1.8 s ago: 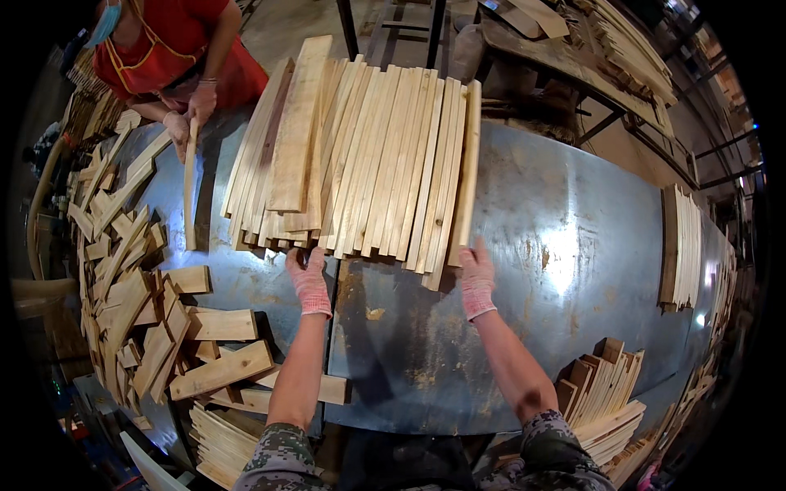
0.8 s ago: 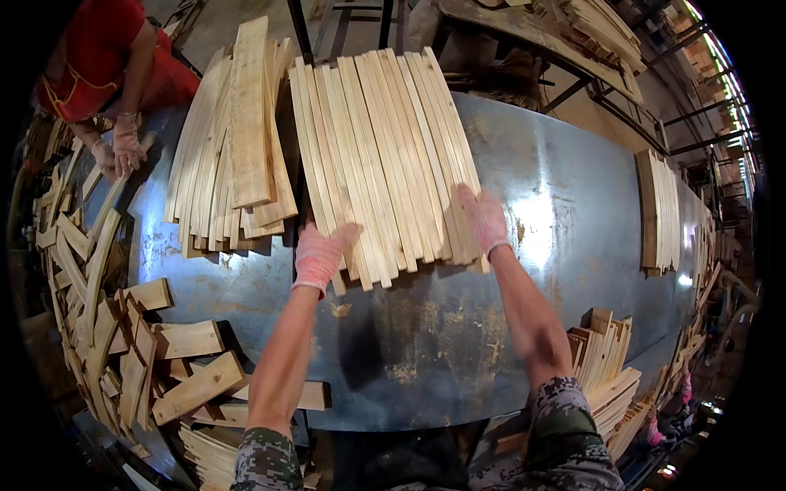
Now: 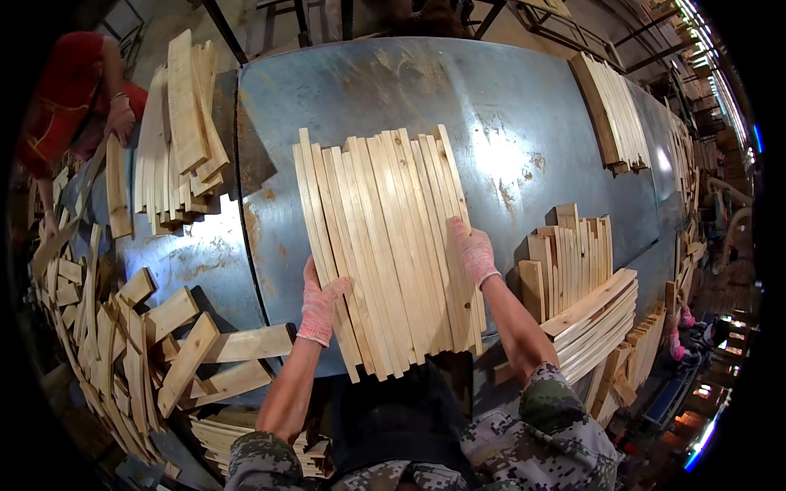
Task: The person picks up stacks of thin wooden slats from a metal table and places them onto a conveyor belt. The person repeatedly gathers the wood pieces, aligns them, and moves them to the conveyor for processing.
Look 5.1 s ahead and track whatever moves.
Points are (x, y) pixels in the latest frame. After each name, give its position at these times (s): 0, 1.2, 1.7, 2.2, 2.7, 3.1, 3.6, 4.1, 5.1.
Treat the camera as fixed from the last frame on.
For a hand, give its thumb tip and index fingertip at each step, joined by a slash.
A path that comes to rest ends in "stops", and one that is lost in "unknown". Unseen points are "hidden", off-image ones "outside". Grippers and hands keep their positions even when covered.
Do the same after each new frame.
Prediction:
wide bundle of pale wooden slats: (387, 252) outside outside outside outside outside outside hidden hidden
left hand: (345, 280)/(321, 258) outside outside outside outside outside outside outside outside/(455, 489)
right hand: (457, 221)/(456, 240) outside outside outside outside outside outside outside (491, 484)/(492, 473)

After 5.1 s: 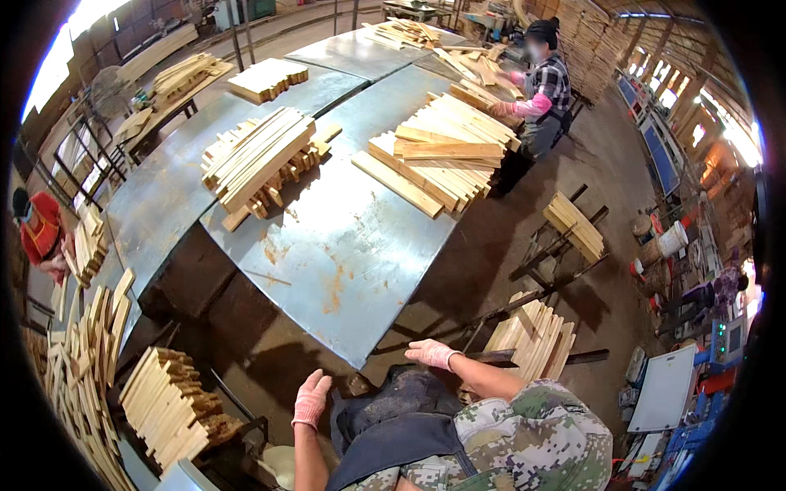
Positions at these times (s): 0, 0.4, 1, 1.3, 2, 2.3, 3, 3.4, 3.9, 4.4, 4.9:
small bunch of yellowish wooden planks: (448, 147) (448, 147) (446, 149) (444, 151) (443, 177) (447, 199) (495, 272) (564, 364) (503, 343) stops
left hand: (330, 380)/(323, 372) (369, 327)/(359, 327) (421, 276)/(411, 287) (423, 268)/(414, 279) (459, 209)/(440, 213) (466, 229)/(442, 215) (489, 328)/(470, 281) (425, 332)/(420, 327) (398, 349)/(391, 344) (389, 316)/(381, 315) (395, 224)/(392, 226)
right hand: (406, 355)/(410, 347) (432, 225)/(437, 212) (457, 158)/(449, 140) (456, 161)/(447, 141) (447, 176)/(437, 176) (448, 195)/(442, 196) (493, 271)/(501, 269) (560, 366)/(567, 366) (504, 342)/(517, 349) (520, 285)/(531, 279) (489, 180)/(500, 181)

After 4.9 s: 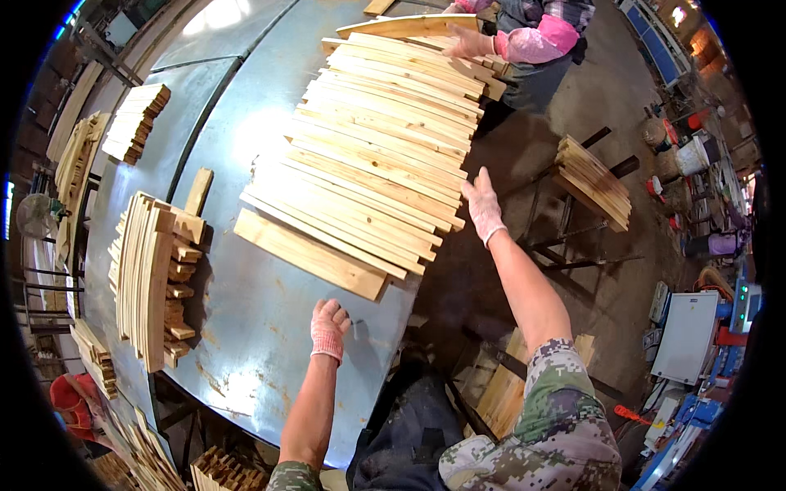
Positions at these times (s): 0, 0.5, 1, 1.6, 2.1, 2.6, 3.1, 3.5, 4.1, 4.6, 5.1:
wide bundle of knotty wooden slats: (356, 203) (357, 181) (321, 239) (305, 241) (296, 331) outside hidden hidden hidden hidden hidden
left hand: (330, 304)/(330, 297) (334, 267)/(335, 268) (258, 295)/(262, 295) (267, 286)/(274, 282) (291, 370)/(291, 360) outside outside outside outside outside outside
right hand: (463, 184)/(482, 171) (469, 154)/(483, 152) (445, 216)/(445, 208) (376, 200)/(383, 199) (382, 252)/(390, 257) (236, 428)/(248, 420) outside outside outside unknown

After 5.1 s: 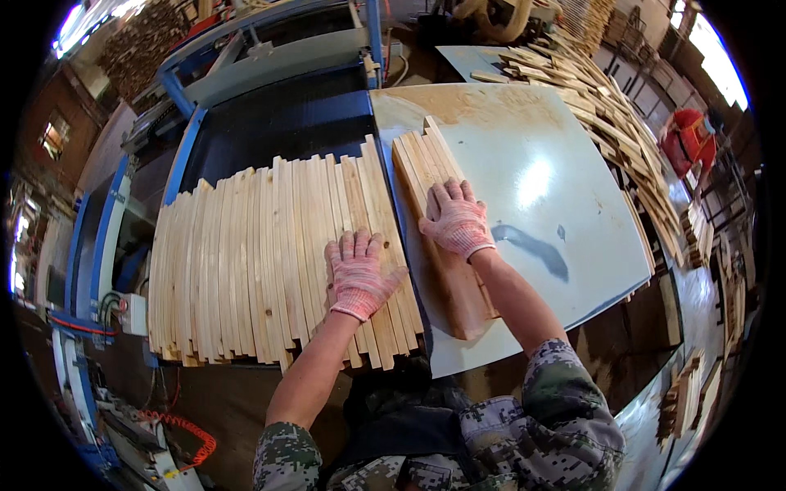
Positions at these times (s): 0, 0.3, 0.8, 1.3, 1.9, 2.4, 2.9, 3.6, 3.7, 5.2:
wide bundle of knotty wooden slats: (344, 252) (362, 252) (238, 294) (249, 290) (242, 112) (242, 112) (242, 112) (242, 112) (242, 112) hidden
narrow bundle of reddish wooden slats: (445, 227) (475, 221) (468, 221) (468, 221) (470, 229) (468, 225) (477, 218) (472, 221) (474, 219) (169, 276)
left hand: (401, 271)/(375, 235) (397, 274)/(371, 235) (172, 313)/(144, 306) (146, 323)/(126, 312) (188, 320)/(175, 298) (428, 307)/(419, 271) (478, 256)/(450, 235) (480, 253)/(449, 232) (480, 252)/(449, 232) (184, 302)/(168, 286)
right hand: (427, 223)/(441, 187) (457, 215)/(475, 181) (402, 251)/(408, 240) (421, 246)/(432, 228) (464, 251)/(470, 228) (487, 231)/(506, 201) (499, 202)/(504, 217) (497, 197)/(500, 213) (497, 197)/(499, 213) (173, 293)/(200, 278)

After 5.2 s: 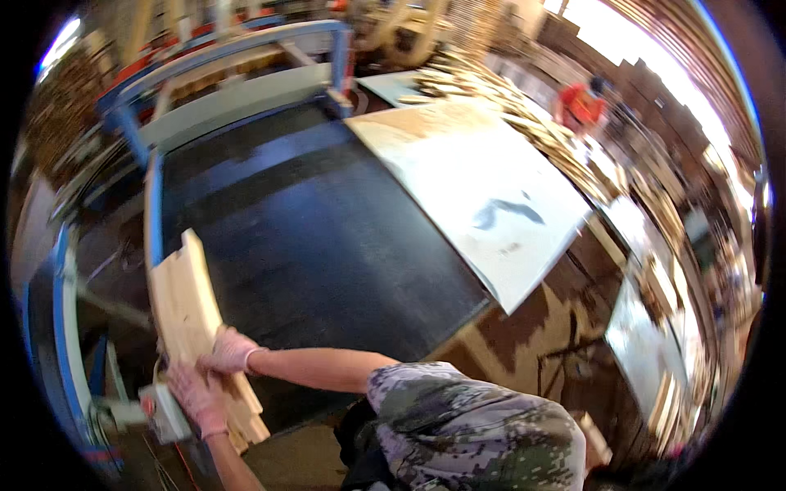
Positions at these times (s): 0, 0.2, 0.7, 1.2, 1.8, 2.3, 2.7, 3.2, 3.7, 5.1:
narrow bundle of reddish wooden slats: (199, 338) (209, 337) (245, 330) stops
left hand: (211, 374)/(180, 360) (209, 372)/(182, 357) (389, 322)/(370, 298) (572, 338)/(564, 330) (597, 276)/(593, 275) (614, 269)/(606, 268) (618, 252)/(610, 251) (620, 229)/(612, 230) (618, 209)/(612, 201) (619, 193)/(615, 194)
right hand: (202, 363)/(225, 337) (232, 368)/(240, 359) (454, 379)/(450, 376) (541, 375)/(540, 382) (573, 346)/(565, 354) (599, 304)/(592, 311) (611, 268)/(607, 271) (617, 246)/(618, 248) (626, 199)/(626, 207) (621, 193)/(619, 195)

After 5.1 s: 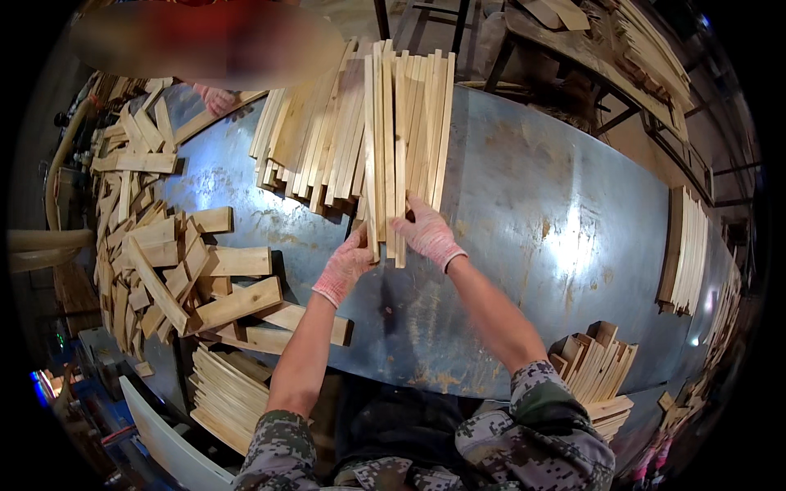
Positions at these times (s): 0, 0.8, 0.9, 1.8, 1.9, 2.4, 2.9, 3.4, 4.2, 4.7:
small bunch of pale wooden planks: (388, 153) (383, 172) (380, 197) (331, 308) (289, 361) (214, 444) (230, 446) (218, 452) hidden hidden
single long wooden slat: hidden hidden hidden (288, 322) (263, 371) (219, 444) (229, 449) (252, 404) (545, 473) (548, 447)
left hand: (372, 249)/(375, 222) (394, 256)/(383, 231) (391, 283)/(378, 254) (335, 415)/(329, 371) (311, 448)/(301, 405) outside/(268, 473) outside/(279, 478) (299, 469)/(278, 446) (418, 425)/(427, 403) (429, 409)/(427, 386)
right hand: (393, 217)/(405, 194) (373, 188)/(416, 166) (369, 217)/(410, 187) (373, 301)/(375, 284) (336, 348)/(334, 333) (236, 435)/(239, 423) (258, 448)/(254, 430) (253, 418)/(253, 406) (550, 474)/(548, 474) (561, 449)/(552, 446)

